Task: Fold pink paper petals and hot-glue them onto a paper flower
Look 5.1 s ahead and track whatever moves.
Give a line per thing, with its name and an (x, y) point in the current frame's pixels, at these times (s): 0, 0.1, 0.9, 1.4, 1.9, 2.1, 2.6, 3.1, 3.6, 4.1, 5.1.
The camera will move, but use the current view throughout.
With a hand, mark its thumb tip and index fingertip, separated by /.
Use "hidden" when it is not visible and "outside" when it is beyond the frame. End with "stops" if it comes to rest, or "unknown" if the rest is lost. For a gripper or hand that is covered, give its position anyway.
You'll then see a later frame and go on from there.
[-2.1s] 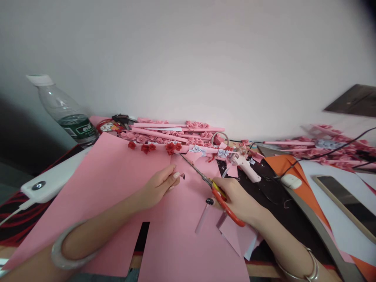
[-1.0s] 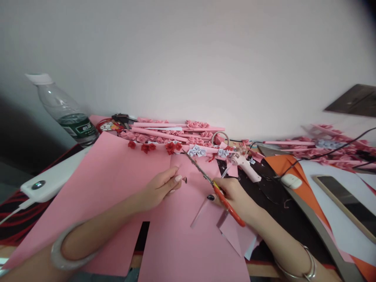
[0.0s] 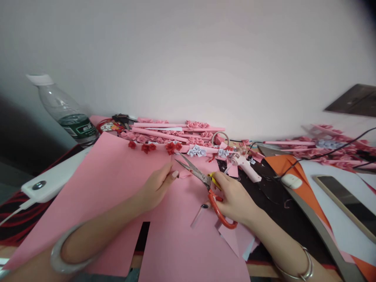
scissors with red and yellow handles: (207, 181) (211, 177) (200, 126) (216, 129) (224, 133) stops
paper stem with red and white flowers: (179, 148) (179, 148) (179, 148) (179, 148) (179, 148) (179, 148) (180, 148) (178, 146) (180, 121) (176, 119) (174, 114)
small pink paper strip: (174, 164) (175, 165) (179, 170) (180, 170) (181, 171) stops
right hand: (213, 196)/(217, 190) (213, 192)/(222, 188) (211, 129)/(207, 125) (229, 131)/(221, 127) (235, 134)/(229, 130) (234, 137)/(229, 132) (211, 150)/(210, 144) (209, 146)/(208, 142) (210, 120)/(207, 117) (205, 119)/(203, 120) (202, 117)/(199, 117)

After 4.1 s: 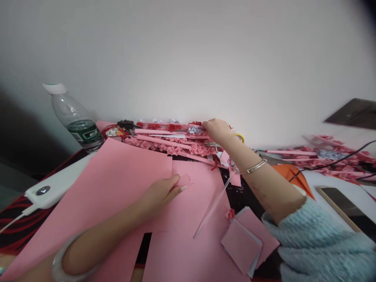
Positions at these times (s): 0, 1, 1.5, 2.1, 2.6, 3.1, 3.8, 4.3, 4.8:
hot glue gun with glue stick: (234, 168) (234, 168) (234, 168) (234, 168) (249, 172) (251, 173) stops
stack of pink and white paper squares: (247, 242) (247, 242) (247, 242) (247, 242) (247, 242) (247, 242) (247, 243) (248, 245) (222, 213)
right hand: (208, 128)/(206, 128) (206, 126)/(202, 125) (203, 129)/(198, 128) (248, 166)/(251, 162) (249, 175)/(254, 178) (252, 178)/(260, 180) (248, 237)/(244, 215) (250, 238)/(248, 219) unknown

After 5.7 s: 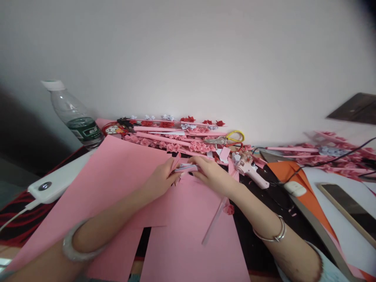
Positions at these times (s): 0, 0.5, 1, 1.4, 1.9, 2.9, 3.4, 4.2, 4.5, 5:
small pink paper strip: (176, 163) (175, 163) (154, 155) (183, 181) (185, 179) (195, 183) (197, 180) (197, 172) stops
stack of pink and white paper squares: (186, 167) (186, 166) (182, 156) (157, 161) (161, 163) (161, 163) (161, 163) (168, 165) (168, 163) (164, 157)
pink paper half-sheet: (137, 181) (137, 181) (137, 181) (137, 181) (137, 181) (137, 181) (137, 181) (137, 181) (143, 198) (184, 205)
left hand: (181, 171)/(175, 172) (180, 172)/(175, 171) (164, 155)/(159, 159) (180, 184)/(176, 183) (181, 183)/(175, 187) (182, 185)/(178, 193) (185, 184)/(185, 184) (162, 169)/(170, 167) (163, 171)/(173, 169) (158, 171)/(172, 169)
right hand: (193, 171)/(187, 164) (198, 170)/(189, 157) (186, 155)/(188, 155) (161, 158)/(164, 155) (188, 152)/(185, 156) (202, 186)/(199, 180) (206, 180)/(201, 177) (187, 196)/(188, 177) (167, 215)/(164, 217) (226, 185)/(216, 190)

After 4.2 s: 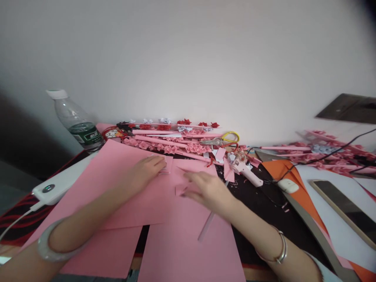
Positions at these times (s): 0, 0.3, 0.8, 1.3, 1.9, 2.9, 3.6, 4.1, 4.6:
hot glue gun with glue stick: (246, 170) (246, 170) (246, 170) (246, 170) hidden hidden (245, 167) (249, 159) (248, 160)
stack of pink and white paper squares: (166, 165) (165, 164) (161, 158) stops
pink paper half-sheet: (140, 197) (142, 197) (181, 203) (207, 190) (216, 179) (206, 174) (178, 176) (182, 182) (185, 188)
left hand: (160, 170)/(168, 168) (160, 171)/(171, 170) (156, 171)/(169, 170) (180, 185)/(192, 170) (191, 184)/(185, 159) (183, 164)/(184, 157) (160, 168)/(164, 167) (165, 172)/(169, 171) (169, 176)/(173, 174)
right hand: (183, 194)/(184, 177) (164, 213)/(162, 215) (219, 183)/(209, 187) (232, 170)/(229, 155) (236, 158)/(238, 153) (231, 155)/(231, 151) (248, 172)/(250, 173) (258, 164)/(255, 158) (261, 164)/(256, 153)

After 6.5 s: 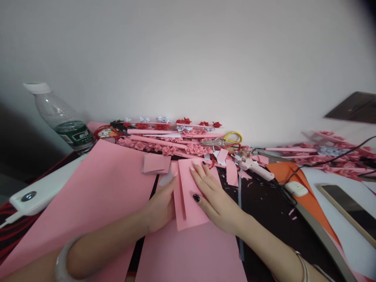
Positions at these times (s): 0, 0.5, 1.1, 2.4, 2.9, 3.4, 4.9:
pink paper half-sheet: (193, 193) (189, 197) (190, 197) (190, 197) (190, 197) (190, 198) (197, 200)
left hand: (182, 173)/(192, 171) (186, 179)/(193, 174) (186, 180)/(193, 174) (186, 180)/(193, 174) (186, 181)/(193, 174) (187, 181)/(194, 176) (189, 186)/(185, 204)
right hand: (196, 197)/(192, 169) (193, 201)/(187, 176) (194, 198)/(189, 175) (194, 199)/(189, 177) (193, 198)/(190, 176) (193, 198)/(189, 176) (203, 190)/(207, 200)

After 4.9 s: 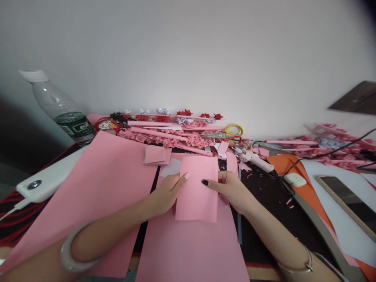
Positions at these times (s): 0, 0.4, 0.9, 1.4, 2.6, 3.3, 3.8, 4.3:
pink paper half-sheet: (198, 189) (198, 186) (192, 178) (198, 194) (193, 171) (194, 172) (198, 181) (197, 185)
left hand: (190, 176)/(186, 192) (190, 175)/(178, 193) (183, 167)/(175, 183) (190, 178)/(179, 193) (182, 166)/(183, 180) (184, 168)/(177, 182) (175, 185)/(174, 187) (190, 184)/(199, 173)
right hand: (204, 179)/(207, 189) (209, 175)/(224, 187) (206, 184)/(218, 193) (207, 186)/(209, 187) (206, 190)/(196, 175) (213, 176)/(210, 181) (221, 172)/(219, 171) (223, 178)/(229, 184)

